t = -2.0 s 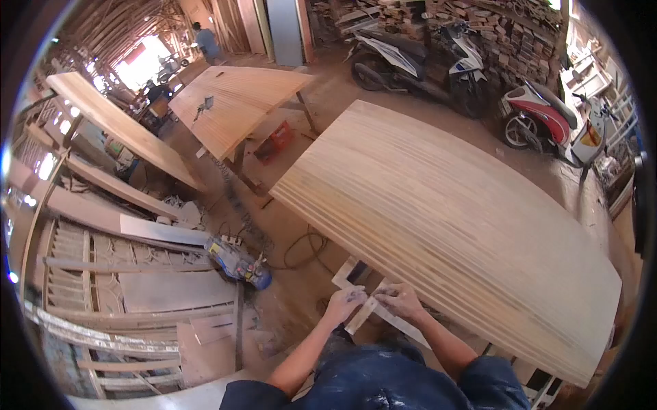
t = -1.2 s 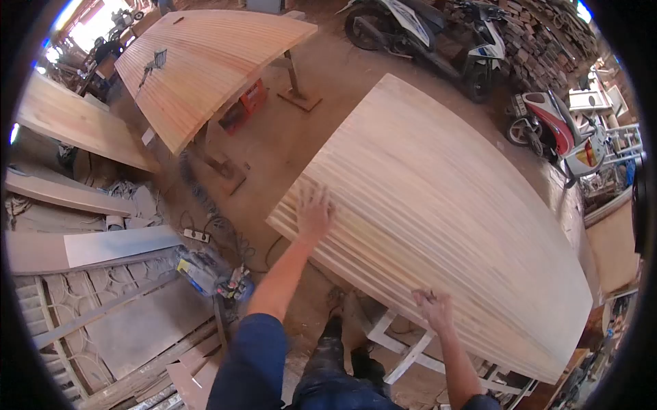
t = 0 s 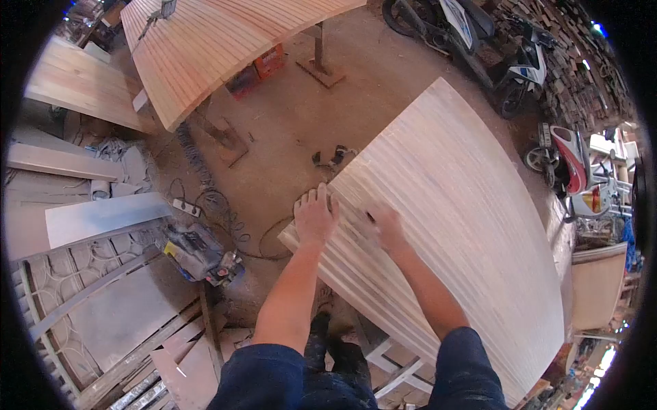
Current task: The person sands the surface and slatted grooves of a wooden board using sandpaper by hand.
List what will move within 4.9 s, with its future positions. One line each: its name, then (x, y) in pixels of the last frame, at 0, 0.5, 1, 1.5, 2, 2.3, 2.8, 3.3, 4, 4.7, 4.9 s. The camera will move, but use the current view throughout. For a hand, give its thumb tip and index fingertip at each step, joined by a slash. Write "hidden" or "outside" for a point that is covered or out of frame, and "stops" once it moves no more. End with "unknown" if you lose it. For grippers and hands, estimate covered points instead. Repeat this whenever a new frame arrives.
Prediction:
small folded piece of sandpaper: (371, 217) (343, 190) (377, 223) (438, 286) (354, 198) (443, 292) (394, 232) (342, 190) (357, 205) (469, 337) (444, 363)
left hand: (332, 197)/(320, 185) (334, 198)/(321, 186) (334, 198)/(321, 185) (334, 197)/(322, 183) (335, 196)/(322, 183) (335, 198)/(323, 185) (336, 195)/(324, 183) (332, 199)/(323, 185) (323, 200)/(316, 187) (382, 272)/(383, 253) (443, 373)/(445, 356)
right hand: (362, 217)/(366, 215) (340, 191)/(345, 189) (368, 221)/(372, 221) (427, 279)/(426, 272) (349, 198)/(353, 196) (432, 285)/(432, 279) (385, 236)/(388, 231) (337, 193)/(338, 190) (350, 211)/(349, 204) (465, 335)/(467, 331) (443, 361)/(450, 354)

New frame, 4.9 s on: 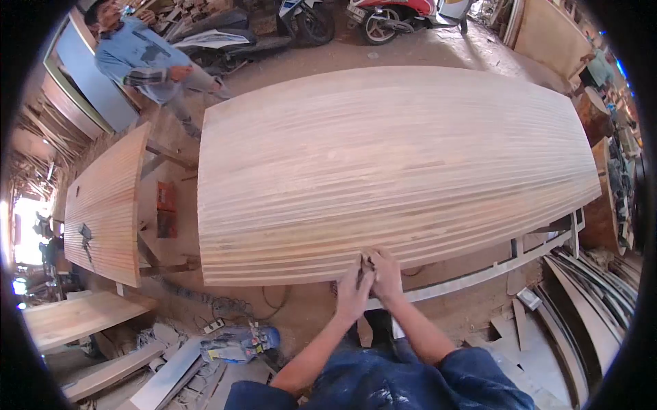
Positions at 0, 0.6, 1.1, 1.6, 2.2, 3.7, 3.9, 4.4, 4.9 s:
small folded piece of sandpaper: (366, 262) (276, 226) (277, 222) (283, 225) (360, 209) (313, 217) (364, 210) (284, 222) (412, 204)
left hand: (370, 272)/(363, 257) (283, 224)/(279, 224) (283, 223)/(282, 218) (289, 224)/(289, 222) (366, 209)/(363, 207) (322, 218)/(322, 215) (368, 212)/(366, 209) (291, 223)/(293, 218) (415, 207)/(416, 202)
right hand: (362, 262)/(365, 251) (372, 320)/(378, 315) (338, 361)/(342, 359) (334, 371)/(336, 369) (352, 385)/(348, 384) (374, 408)/(370, 409) outside (374, 394)/(369, 398) (380, 398)/(376, 400)

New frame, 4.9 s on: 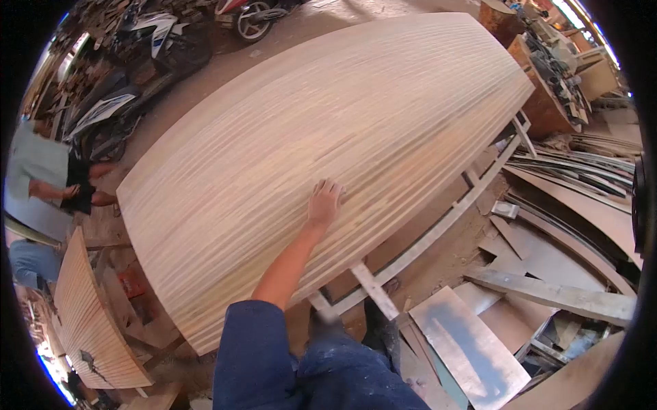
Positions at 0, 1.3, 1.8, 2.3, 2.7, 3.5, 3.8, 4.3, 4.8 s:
small folded piece of sandpaper: (338, 193) (443, 118) (398, 152) (470, 101) (499, 81) (521, 68) (514, 71) (516, 70) (494, 85)
left hand: (342, 195)/(341, 189) (447, 122)/(444, 120) (401, 153)/(401, 145) (472, 104)/(472, 100) (500, 82)/(500, 81) (521, 67)/(520, 66) (515, 73)/(514, 71) (516, 71)/(516, 70) (496, 87)/(495, 83)
right hand: (411, 374)/(408, 377) (504, 278)/(502, 279) (511, 247)/(509, 251) (524, 246)/(525, 246) (544, 144)/(542, 144) (524, 116)/(525, 116) stops

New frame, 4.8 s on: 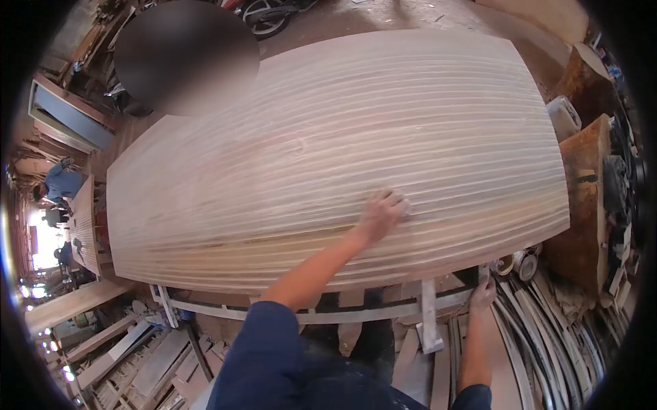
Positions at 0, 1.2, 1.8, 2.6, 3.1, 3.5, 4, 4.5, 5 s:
small folded piece of sandpaper: (402, 208) (375, 216) (239, 236) (540, 181) (553, 179) (448, 202) (399, 211) (372, 219) (498, 194)
left hand: (404, 214)/(407, 205) (376, 216)/(382, 206) (246, 238)/(247, 228) (537, 184)/(543, 179) (550, 180)/(553, 177) (447, 205)/(452, 195) (397, 214)/(406, 205) (374, 219)/(381, 209) (497, 195)/(502, 189)
right hand: (487, 275)/(485, 274) (488, 262)/(489, 268) (490, 263)/(491, 270) (485, 269)/(484, 272) stops

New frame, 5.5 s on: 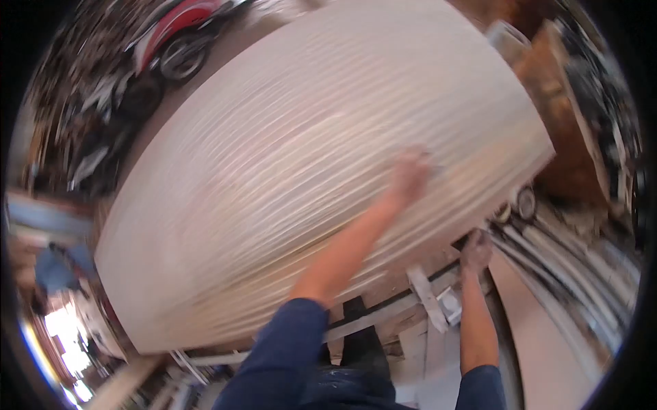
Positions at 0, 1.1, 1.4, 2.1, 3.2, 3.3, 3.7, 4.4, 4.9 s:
small folded piece of sandpaper: (427, 164) (168, 319) (250, 290) (358, 216) (196, 294) (184, 300) (161, 312) (168, 309) (185, 303)
left hand: (419, 173)/(421, 168) (173, 315)/(167, 307) (233, 307)/(220, 285) (295, 264)/(289, 246) (162, 316)/(160, 312) (161, 316)/(159, 312) (156, 321)/(152, 317) (158, 316)/(152, 313) (158, 315)/(152, 314)
right hand: (476, 228)/(479, 230) (162, 331)/(164, 311) (247, 279)/(246, 266) (348, 213)/(340, 206) (200, 295)/(192, 293) (187, 302)/(184, 299) (161, 313)/(162, 311) (173, 308)/(166, 305) (189, 302)/(181, 301)

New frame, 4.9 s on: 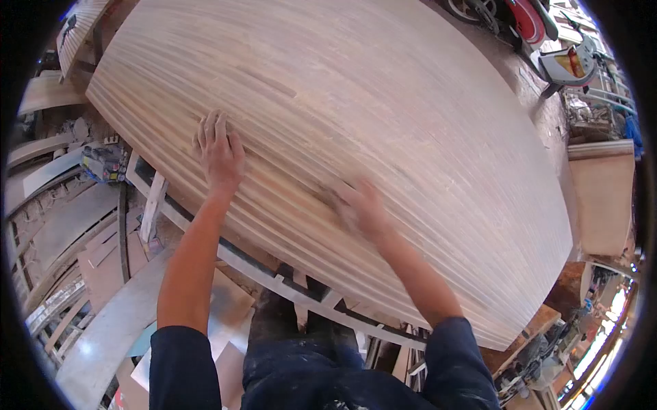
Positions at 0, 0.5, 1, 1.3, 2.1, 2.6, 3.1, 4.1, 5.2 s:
small folded piece of sandpaper: (328, 193) (397, 233) (395, 233) (315, 184) (253, 140) (121, 58) (111, 54) (400, 256) (289, 342)
left hand: (233, 130)/(222, 112) (236, 131)/(224, 110) (234, 130)/(225, 111) (234, 132)/(224, 112) (204, 136)/(201, 111) (117, 87)/(109, 82) (120, 84)/(112, 80) (258, 148)/(232, 119) (282, 346)/(291, 333)
right hand: (336, 200)/(328, 185) (396, 240)/(393, 227) (396, 241)/(394, 229) (315, 200)/(312, 173) (252, 147)/(248, 133) (122, 59)/(122, 57) (112, 56)/(114, 54) (399, 243)/(396, 235) (282, 348)/(296, 339)

